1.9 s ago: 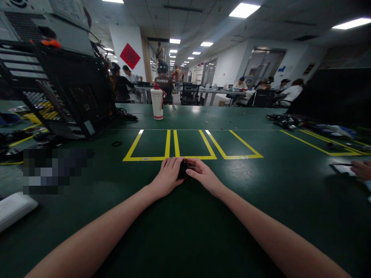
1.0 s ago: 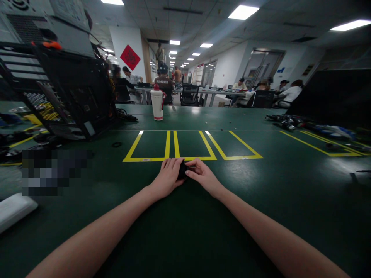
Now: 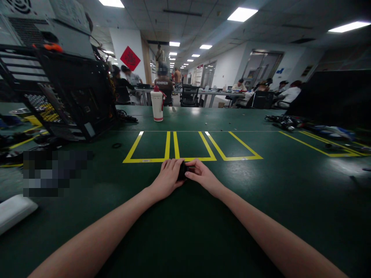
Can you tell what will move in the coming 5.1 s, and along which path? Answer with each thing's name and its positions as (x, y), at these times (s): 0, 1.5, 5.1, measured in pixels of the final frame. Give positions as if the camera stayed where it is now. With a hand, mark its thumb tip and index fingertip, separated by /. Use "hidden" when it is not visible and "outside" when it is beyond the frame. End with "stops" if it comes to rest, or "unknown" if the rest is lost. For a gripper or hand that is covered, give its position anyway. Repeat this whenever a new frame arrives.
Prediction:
right hand: (187, 176)/(187, 166) (187, 178)/(186, 165) (237, 261)/(229, 239)

